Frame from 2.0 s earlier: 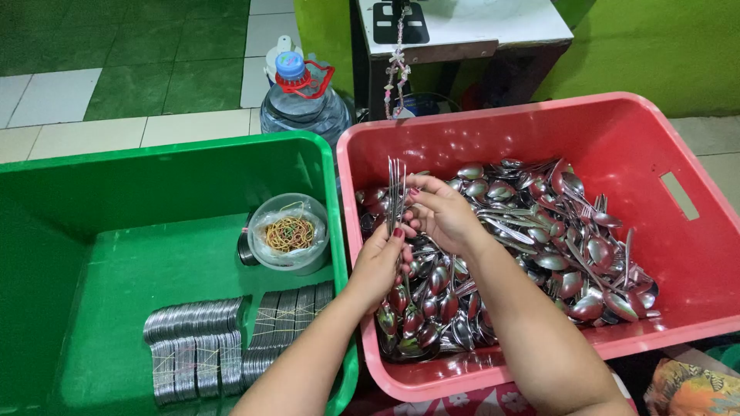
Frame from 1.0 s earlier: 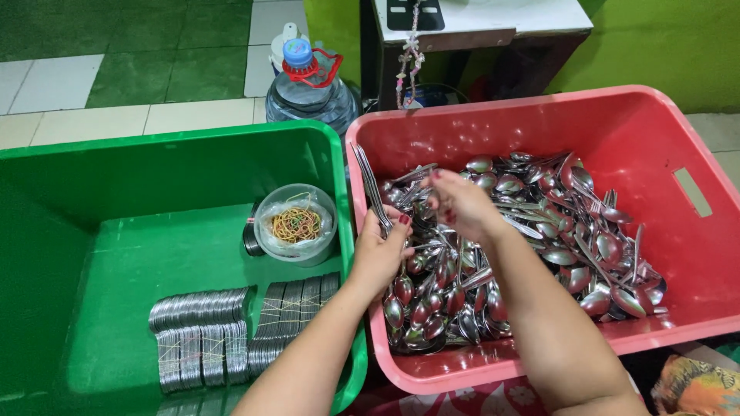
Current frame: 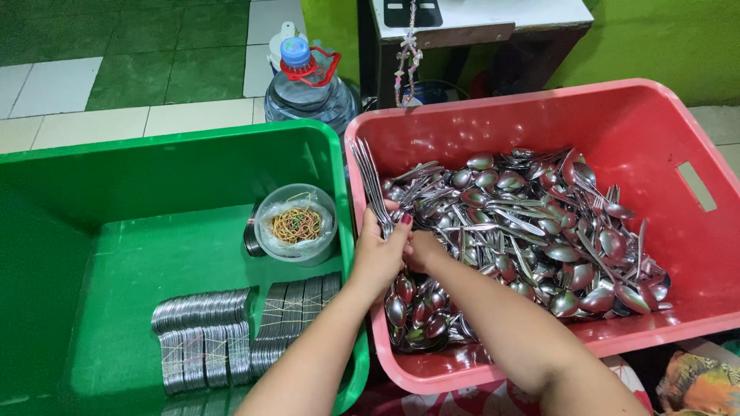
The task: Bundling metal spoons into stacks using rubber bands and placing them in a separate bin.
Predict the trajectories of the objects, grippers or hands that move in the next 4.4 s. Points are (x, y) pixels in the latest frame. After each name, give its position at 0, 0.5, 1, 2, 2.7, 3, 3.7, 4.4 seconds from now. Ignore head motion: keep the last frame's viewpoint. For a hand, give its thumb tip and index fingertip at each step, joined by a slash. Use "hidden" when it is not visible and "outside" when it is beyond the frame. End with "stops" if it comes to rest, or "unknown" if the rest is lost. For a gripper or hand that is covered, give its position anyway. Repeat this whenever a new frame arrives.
stack of metal spoons: (380, 208) (381, 203) (382, 200) (394, 204) (391, 203) (379, 202) (389, 199) (391, 195)
metal spoon: hidden hidden hidden hidden (410, 193) (430, 178) (405, 184) hidden
left hand: (407, 217)/(396, 207) (393, 213)/(401, 216) (405, 212)/(404, 213) (409, 219)/(411, 221) (408, 213)/(413, 216) (390, 208)/(397, 210) (412, 213)/(407, 213) (403, 212)/(409, 215)
right hand: (403, 258)/(407, 261) (397, 246)/(404, 251) (427, 224)/(428, 231) (420, 186)/(414, 192) (411, 188)/(409, 188) (434, 169)/(429, 167) (407, 188)/(405, 172) (392, 257)/(395, 259)

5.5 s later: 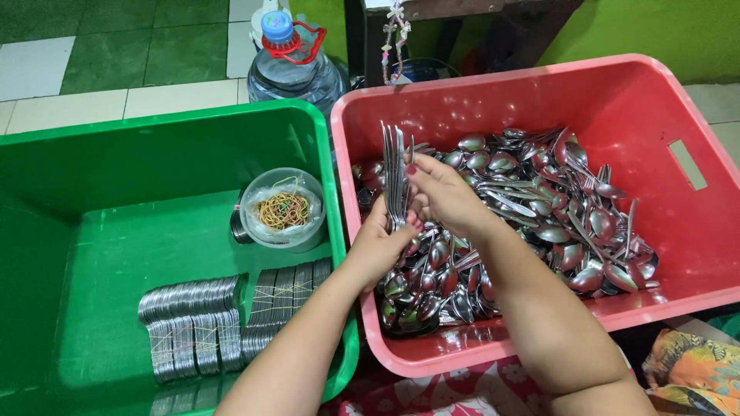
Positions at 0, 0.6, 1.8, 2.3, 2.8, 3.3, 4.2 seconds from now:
stack of metal spoons: (395, 194) (384, 189) (404, 203) (380, 196) (384, 196) (383, 201) (408, 212)
left hand: (416, 223)/(409, 202) (417, 219)/(402, 205) (434, 236)/(421, 219) (411, 206)/(396, 190) (397, 203)/(401, 204) (411, 216)/(401, 206) (435, 251)/(425, 235)
right hand: (411, 168)/(399, 157) (425, 238)/(438, 234) (433, 141)/(434, 149) (450, 235)/(468, 226) (441, 214)/(439, 217) (453, 140)/(442, 136) (414, 169)/(417, 155)

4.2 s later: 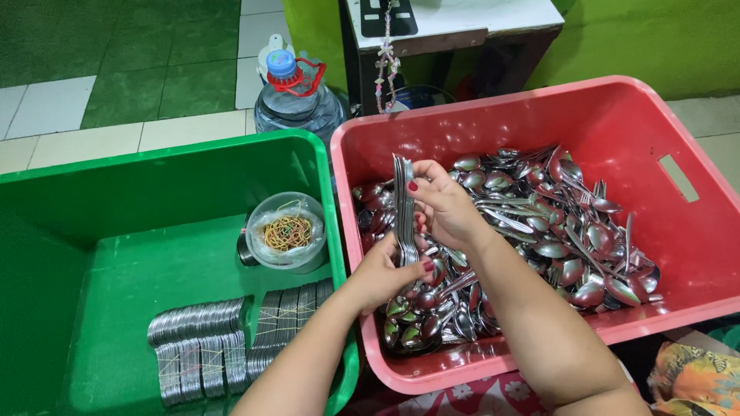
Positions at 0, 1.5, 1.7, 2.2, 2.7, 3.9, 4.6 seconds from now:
stack of metal spoons: (406, 225) (363, 215) (381, 222) (394, 222) (382, 219) (390, 224) (388, 220)
left hand: (433, 263)/(423, 247) (401, 224)/(394, 217) (417, 239)/(415, 227) (423, 248)/(421, 245) (413, 237)/(415, 229) (416, 244)/(414, 234) (414, 253)/(414, 234)
right hand: (410, 184)/(413, 171) (465, 139)/(459, 157) (452, 145)/(442, 151) (435, 184)/(436, 186) (479, 247)/(483, 237) (420, 189)/(414, 167) (455, 222)/(452, 209)

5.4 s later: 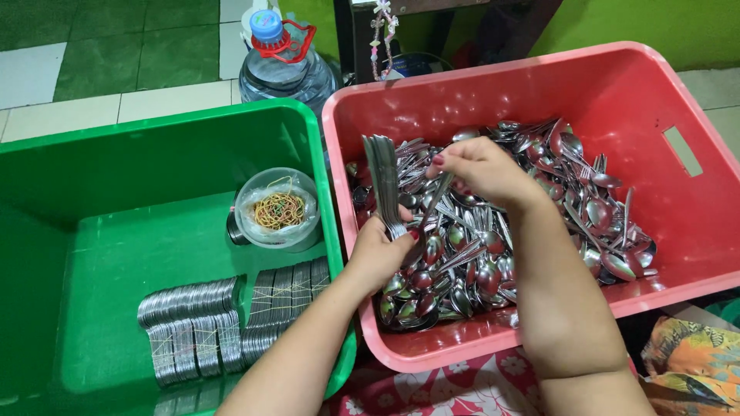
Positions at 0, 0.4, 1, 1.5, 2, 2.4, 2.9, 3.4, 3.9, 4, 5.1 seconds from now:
metal spoon: (432, 208) (426, 193) hidden hidden hidden hidden hidden hidden hidden hidden hidden
metal spoon: hidden hidden hidden (441, 175) (400, 184) hidden hidden hidden hidden hidden hidden
left hand: (412, 239)/(408, 221) (417, 245)/(419, 222) (422, 244)/(409, 204) (413, 235)/(403, 202) (417, 230)/(406, 205) (419, 237)/(408, 201) (420, 234)/(408, 197) (416, 228)/(402, 195) (419, 228)/(403, 199) (420, 229)/(403, 197) (415, 224)/(398, 192)
right hand: (440, 159)/(434, 176) (419, 149)/(422, 158) (455, 227)/(464, 218) (435, 155)/(431, 170) (399, 166)/(390, 153) (435, 209)/(447, 211) (439, 221)/(442, 225) (428, 175)/(423, 178) (410, 172)/(406, 177) (411, 189)/(410, 193) (428, 173)/(435, 179)

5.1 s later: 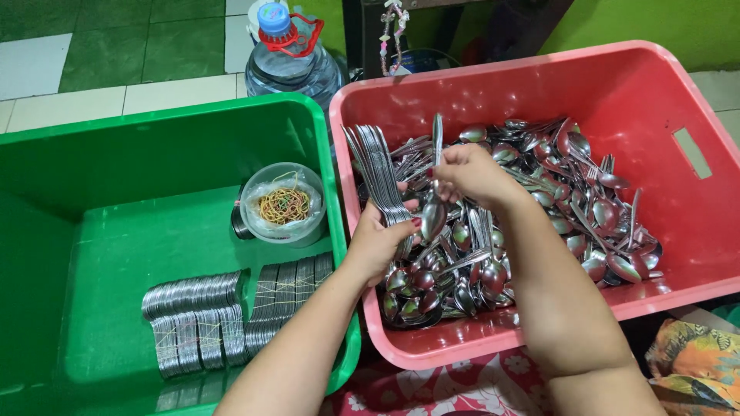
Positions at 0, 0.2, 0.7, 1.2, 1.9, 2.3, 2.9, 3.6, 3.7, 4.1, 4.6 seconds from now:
stack of metal spoons: (386, 193) (388, 193) (387, 191) (390, 191) (386, 193) (385, 198) (416, 208) (424, 229) (426, 225) (395, 199) (389, 198)
metal spoon: (436, 178) (416, 188) (399, 176) hidden hidden hidden hidden hidden hidden hidden hidden
metal spoon: hidden hidden hidden hidden (437, 191) (431, 171) hidden hidden hidden hidden hidden
left hand: (419, 221)/(403, 189) (414, 224)/(400, 198) (417, 223)/(397, 200) (423, 226)/(402, 200) (420, 225)/(401, 189) (416, 222)/(399, 183) (437, 259)/(432, 230) (442, 278)/(444, 264) (440, 276)/(443, 263) (423, 235)/(424, 220) (419, 239)/(412, 198)
right hand: (432, 170)/(439, 177) (412, 183)/(418, 194) (413, 167)/(407, 179) (407, 215)/(402, 219) (428, 154)/(425, 149) (435, 141)/(419, 122) (399, 175)/(390, 164) (434, 142)/(431, 185) (442, 137)/(435, 184) (419, 195)/(425, 195) (433, 251)/(441, 235)

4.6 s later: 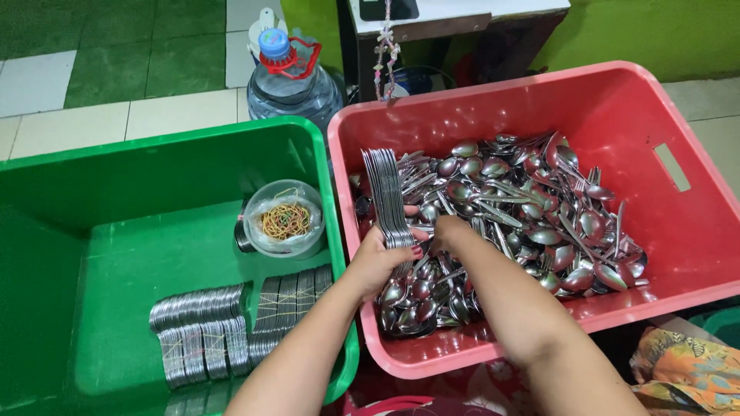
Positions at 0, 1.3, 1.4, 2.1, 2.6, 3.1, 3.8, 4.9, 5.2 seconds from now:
stack of metal spoons: (391, 211) (385, 215) (385, 212) (404, 224) (404, 222) (404, 221) (420, 220) (387, 208) (386, 206)
metal spoon: hidden (454, 196) (455, 200) (426, 218) hidden hidden hidden hidden hidden
metal spoon: hidden hidden hidden hidden (456, 234) (445, 218) hidden hidden hidden
left hand: (420, 251)/(413, 212) (411, 250)/(403, 209) (412, 250)/(407, 210) (421, 268)/(431, 229) (427, 258)/(427, 228) (429, 260)/(427, 228) (431, 276)/(435, 237) (419, 242)/(407, 201) (420, 243)/(408, 201)
right hand: (434, 259)/(441, 244) (469, 152)/(468, 152) (464, 153)/(460, 155) (428, 159)/(421, 163) (443, 152)/(434, 152) (460, 140)/(445, 165) (441, 147)/(428, 154) (425, 230)/(437, 231) (424, 229)/(435, 230)

